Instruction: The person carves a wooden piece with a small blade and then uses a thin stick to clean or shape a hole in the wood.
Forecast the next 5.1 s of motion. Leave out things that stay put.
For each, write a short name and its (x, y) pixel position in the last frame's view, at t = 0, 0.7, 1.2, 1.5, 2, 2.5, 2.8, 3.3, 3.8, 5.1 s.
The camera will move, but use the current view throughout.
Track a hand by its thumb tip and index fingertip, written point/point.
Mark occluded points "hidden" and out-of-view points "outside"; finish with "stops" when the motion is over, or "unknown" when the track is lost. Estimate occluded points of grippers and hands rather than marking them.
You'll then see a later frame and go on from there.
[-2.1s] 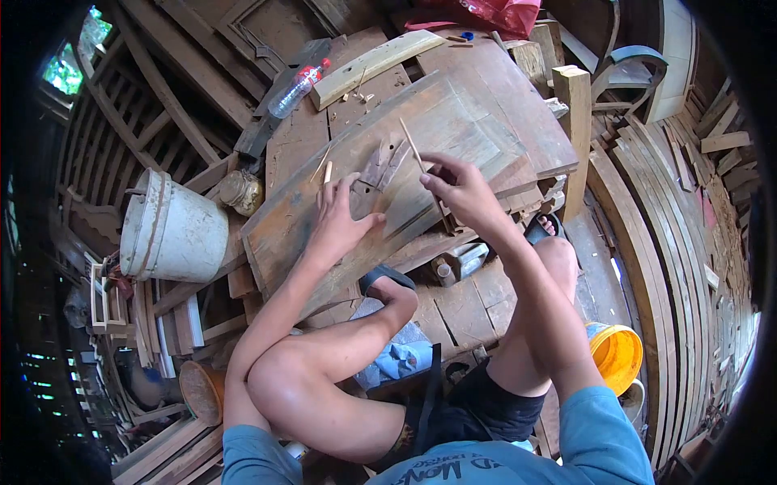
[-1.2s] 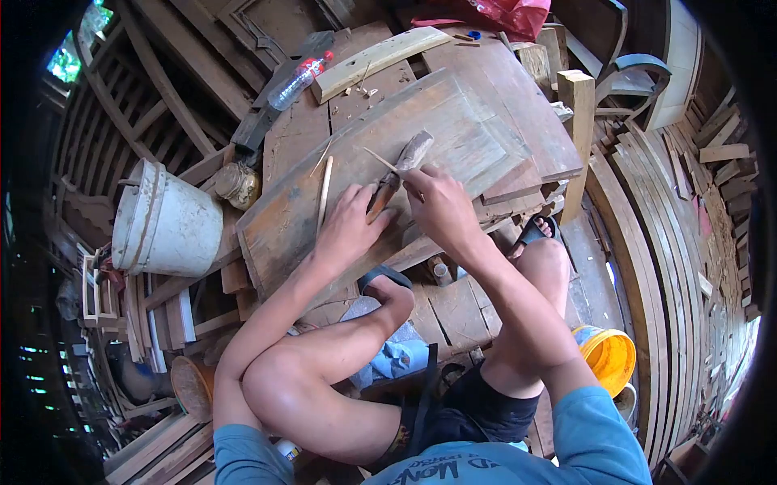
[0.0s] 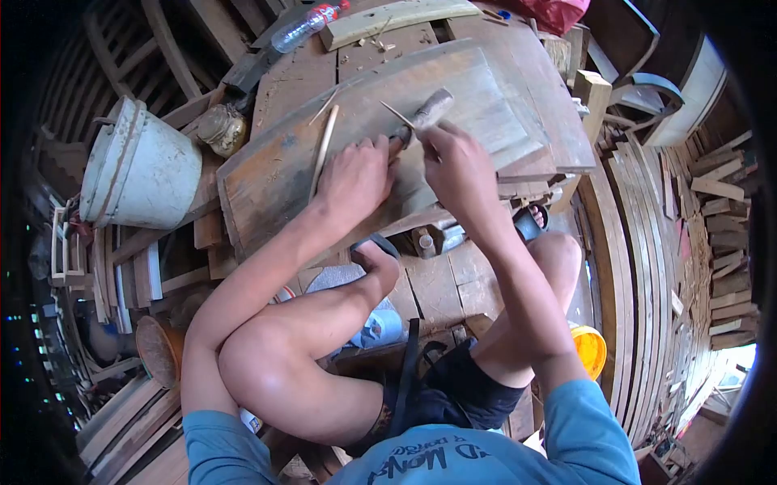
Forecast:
thin wooden stick: (406, 121) (400, 118) (421, 144) (412, 136) (405, 127) (410, 136) (407, 129) (418, 144) (408, 131) (407, 129)
right hand: (433, 149)/(423, 136) (425, 148)/(415, 135) (442, 177)/(436, 162) (434, 171)/(432, 158) (426, 171)/(421, 148) (429, 178)/(427, 157) (434, 163)/(433, 147) (446, 178)/(446, 168) (434, 156)/(432, 153) (424, 150)/(430, 156)

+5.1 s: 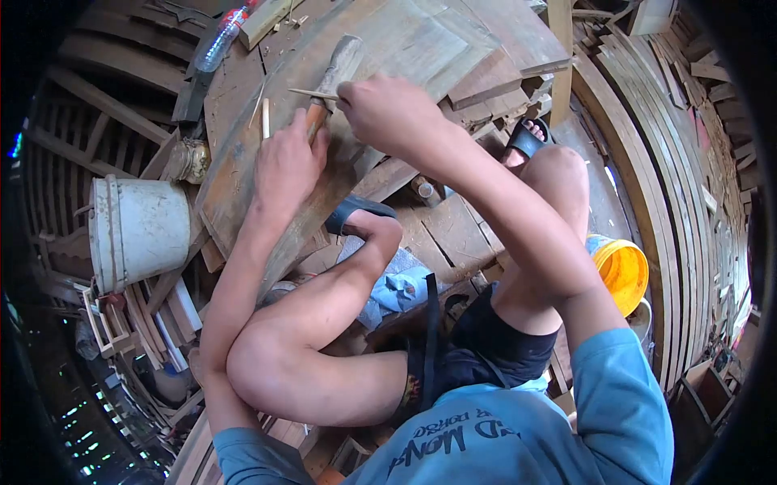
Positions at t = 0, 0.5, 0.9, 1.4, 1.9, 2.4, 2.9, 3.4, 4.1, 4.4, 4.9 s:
thin wooden stick: (324, 95) (348, 103) (330, 100) (343, 104) (329, 99) (329, 103) (322, 98) (335, 98) (335, 95) (337, 99) (331, 97)
right hand: (349, 108)/(362, 110) (374, 115)/(381, 117) (366, 119)/(367, 118) (381, 127)/(384, 125) (369, 118)/(364, 116) (374, 127)/(334, 103) (367, 123)/(339, 107) (378, 120)/(347, 102) (377, 124)/(352, 104) (375, 126)/(350, 103) (369, 124)/(353, 107)

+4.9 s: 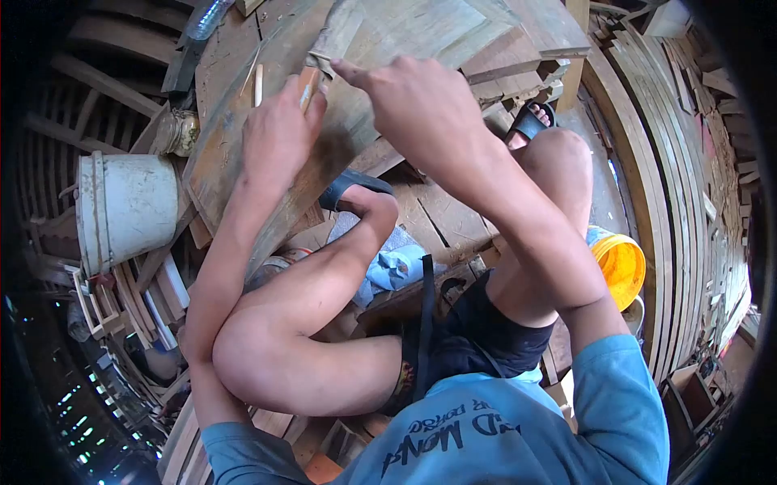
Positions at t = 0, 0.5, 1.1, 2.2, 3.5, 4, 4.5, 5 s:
thin wooden stick: (333, 61) (329, 62) (334, 62) (348, 69) (354, 99) (343, 70) (353, 61) (343, 75)
right hand: (374, 93)/(357, 73) (384, 92)/(343, 71) (393, 97)/(349, 67) (401, 104)/(368, 68) (404, 127)/(373, 88) (400, 113)/(360, 63) (408, 111)/(370, 64) (399, 119)/(359, 75)

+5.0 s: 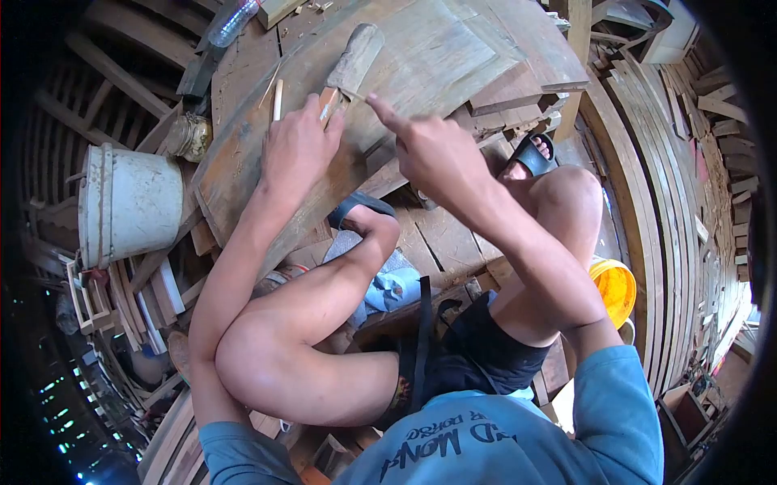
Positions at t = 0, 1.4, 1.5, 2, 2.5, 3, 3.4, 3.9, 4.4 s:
thin wooden stick: (364, 99) (373, 80) (369, 83) (362, 93) (358, 93) (350, 101) (347, 95) (336, 88) (334, 89)
wooden block wrapped with sandpaper: (330, 93) (319, 102) (315, 102) stops
left hand: (338, 112)/(313, 115) (316, 109)/(295, 108) (311, 109)/(294, 98) (329, 96)/(319, 55) (323, 95)/(318, 68) (323, 97)/(310, 81) (311, 92)/(295, 83) (290, 86)/(271, 81) (289, 87)/(268, 84)
right hand: (413, 145)/(379, 100) (396, 105)/(378, 94) (392, 105)/(376, 95) (384, 114)/(369, 108) (384, 116)/(369, 112) (381, 119)/(373, 112) (389, 107)/(394, 107) stops

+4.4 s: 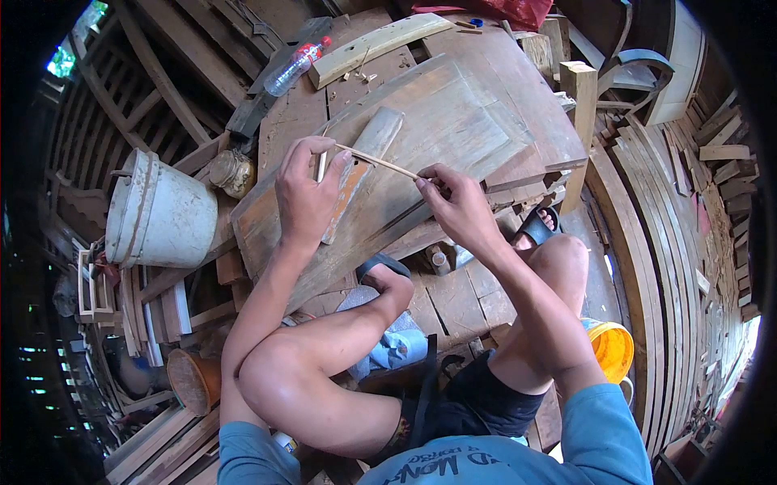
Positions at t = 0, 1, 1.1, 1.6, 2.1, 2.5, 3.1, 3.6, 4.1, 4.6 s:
thin wooden stick: (380, 161) (387, 159) (386, 159) (387, 159) (388, 160) (392, 163) (410, 156) (415, 152) (418, 151) (423, 159)
left hand: (345, 154)/(328, 147) (332, 155)/(329, 123) (333, 156)/(330, 124) (333, 155)/(330, 124) (332, 154)/(327, 124) (336, 157)/(333, 126) (340, 161)/(337, 133) (341, 162)/(340, 132) (339, 162)/(338, 132) (352, 186)/(336, 147)
right hand: (422, 182)/(423, 183) (425, 181)/(428, 180) (426, 180)/(429, 179) (427, 183)/(431, 179) (427, 182)/(431, 177) (427, 184)/(426, 172) (438, 177)/(431, 162) (449, 183)/(436, 160) stops

